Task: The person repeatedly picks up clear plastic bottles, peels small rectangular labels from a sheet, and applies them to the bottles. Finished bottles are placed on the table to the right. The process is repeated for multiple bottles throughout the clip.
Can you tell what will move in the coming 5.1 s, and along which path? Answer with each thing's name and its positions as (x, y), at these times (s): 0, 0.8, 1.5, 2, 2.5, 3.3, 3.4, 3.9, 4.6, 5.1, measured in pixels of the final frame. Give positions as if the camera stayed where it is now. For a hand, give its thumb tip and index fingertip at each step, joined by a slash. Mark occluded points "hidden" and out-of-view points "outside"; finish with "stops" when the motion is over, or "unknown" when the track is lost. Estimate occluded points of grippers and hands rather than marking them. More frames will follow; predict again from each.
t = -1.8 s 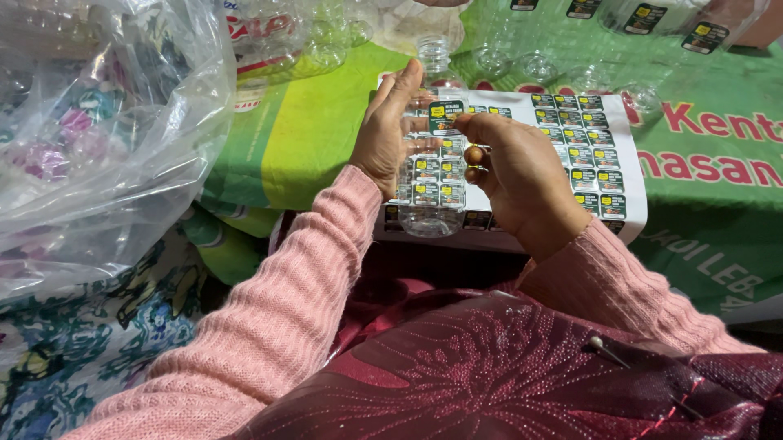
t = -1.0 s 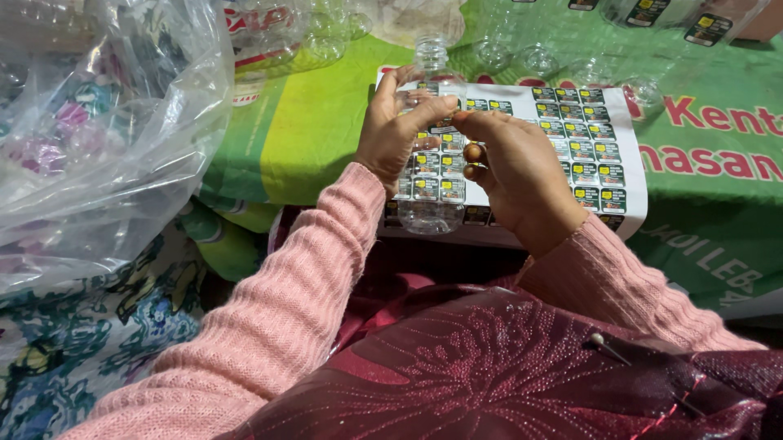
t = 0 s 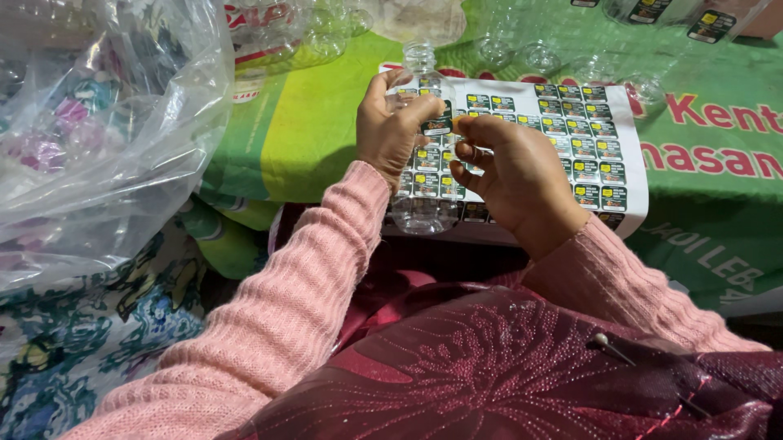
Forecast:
clear plastic bottle: (422, 142) (417, 142) (458, 106) (552, 66) (455, 12) outside outside outside outside outside
clear plastic bottle: (509, 17) (509, 17) (509, 17) (509, 17) (509, 17) (509, 17) (509, 17) (509, 17) (509, 17) outside
small black and yellow label: (437, 116) (425, 115) (472, 89) (561, 59) (460, 1) outside outside outside outside outside
left hand: (434, 103)/(410, 73) (409, 80)/(409, 86) (397, 45)/(411, 45) (449, 152)/(433, 122) (438, 168)/(415, 144) (429, 122)/(420, 86) (428, 121)/(419, 87) (431, 117)/(425, 83) (428, 111)/(424, 85) (431, 111)/(426, 88)
right hand: (470, 123)/(461, 124) (452, 144)/(433, 130) (431, 167)/(479, 108) (493, 115)/(550, 72) (419, 47)/(468, 9) (426, 58)/(479, 21) (427, 60)/(474, 27) (431, 49)/(484, 25) (434, 44)/(488, 25) (481, 50)/(530, 40)

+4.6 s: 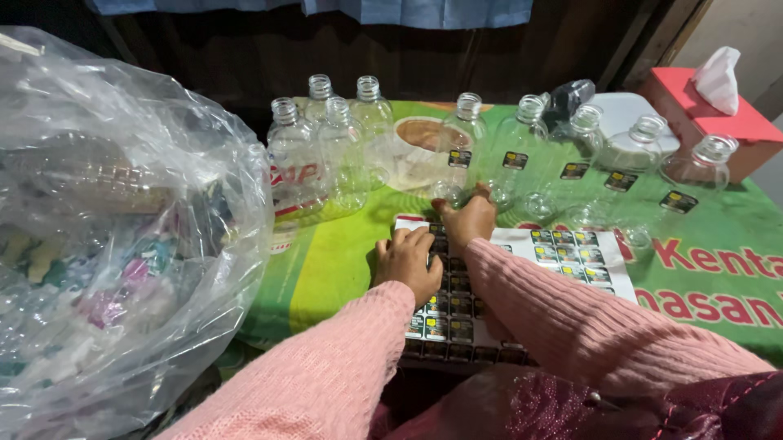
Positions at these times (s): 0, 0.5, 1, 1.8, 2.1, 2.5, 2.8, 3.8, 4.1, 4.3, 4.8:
clear plastic bottle: (618, 177) (618, 177) (618, 177) (616, 174) (610, 167) (610, 163) (599, 170) stops
clear plastic bottle: (678, 197) (678, 197) (678, 197) (678, 197) (678, 197) (678, 197) (678, 197) (657, 182) (651, 184) stops
white sheet of labels: (509, 293) (509, 293) (509, 293) (509, 293) (509, 293) (509, 293) (509, 293) (511, 297) (512, 298) (491, 290) (458, 292)
right hand: (436, 202)/(479, 187) (475, 204)/(515, 195) (498, 214)/(532, 203) (552, 225)/(593, 218) (558, 217)/(599, 210) (563, 216)/(599, 207) (557, 228)/(585, 219) (619, 221)/(661, 220) (595, 225)/(619, 212) (495, 248)/(505, 231) (414, 290)/(420, 259)

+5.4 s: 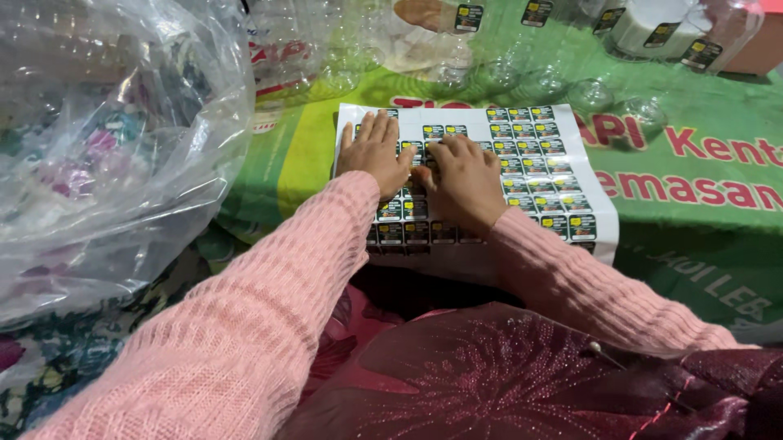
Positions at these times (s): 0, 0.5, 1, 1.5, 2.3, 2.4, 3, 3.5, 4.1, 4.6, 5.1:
clear plastic bottle: (333, 37) (333, 37) (333, 37) (344, 31) (350, 41) (355, 42) (401, 60) (347, 59) (351, 65) (351, 67) (346, 61)
left hand: (411, 147)/(392, 116) (398, 147)/(395, 120) (377, 75)/(316, 57) (373, 64)/(327, 58) (376, 76)/(335, 54) (381, 77)/(340, 52) (418, 125)/(379, 88) (377, 111)/(322, 82) stops
right hand: (419, 174)/(432, 146) (409, 134)/(402, 117) (407, 126)/(405, 119) (408, 130)/(403, 118) (409, 129)/(405, 121) (409, 127)/(406, 116) (406, 131)/(426, 82) (404, 112)/(409, 104) (396, 125)/(398, 108) (396, 123)/(404, 110) (391, 124)/(380, 96)

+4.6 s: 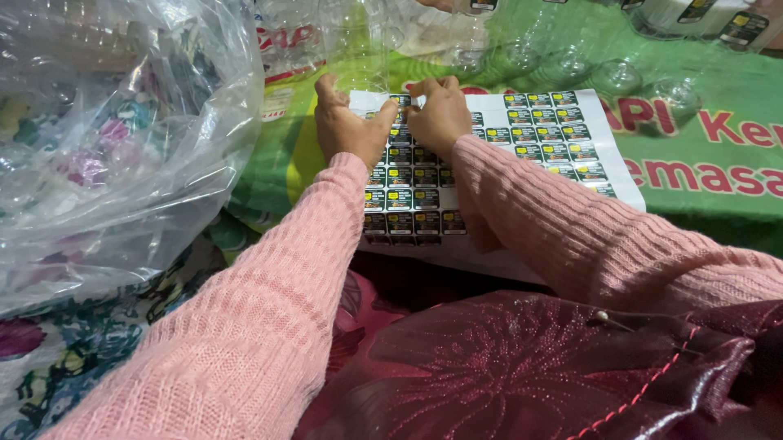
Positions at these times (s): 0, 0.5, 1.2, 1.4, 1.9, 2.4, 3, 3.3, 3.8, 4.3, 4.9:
clear plastic bottle: (358, 51) (353, 45) (352, 30) (351, 31) (354, 31) (357, 34) (358, 36) (356, 34) (357, 39) stops
right hand: (407, 110)/(415, 96) (402, 111)/(390, 81) (396, 116)/(388, 88) (397, 117)/(387, 87) (395, 117)/(388, 85) (409, 114)/(420, 95) (412, 111)/(410, 92) (413, 108)/(407, 95) (414, 109)/(410, 88) (412, 108)/(412, 93) (413, 106)/(415, 86)

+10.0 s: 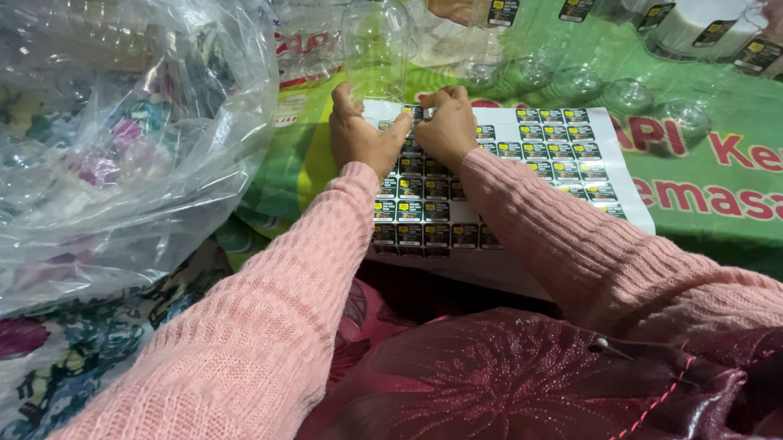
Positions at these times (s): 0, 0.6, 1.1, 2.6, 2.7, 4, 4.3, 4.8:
clear plastic bottle: (376, 56) (373, 57) (375, 59) (375, 61) (375, 60) (413, 75) (445, 138) (465, 151)
small black and yellow label: (414, 112) (414, 112) (415, 113) (415, 113) (415, 112) (481, 120) (495, 120) (495, 124)
left hand: (407, 116)/(352, 87) (406, 115)/(349, 87) (407, 116)/(350, 86) (406, 115)/(351, 86) (406, 115)/(351, 86) (439, 129)/(380, 90) (473, 147)/(417, 131) (471, 116)/(453, 136)
right hand: (424, 122)/(425, 107) (417, 120)/(418, 110) (423, 124)/(413, 114) (423, 120)/(421, 101) (423, 118)/(424, 95) (500, 120)/(511, 92) (522, 118)/(531, 92) (534, 120)/(535, 97)

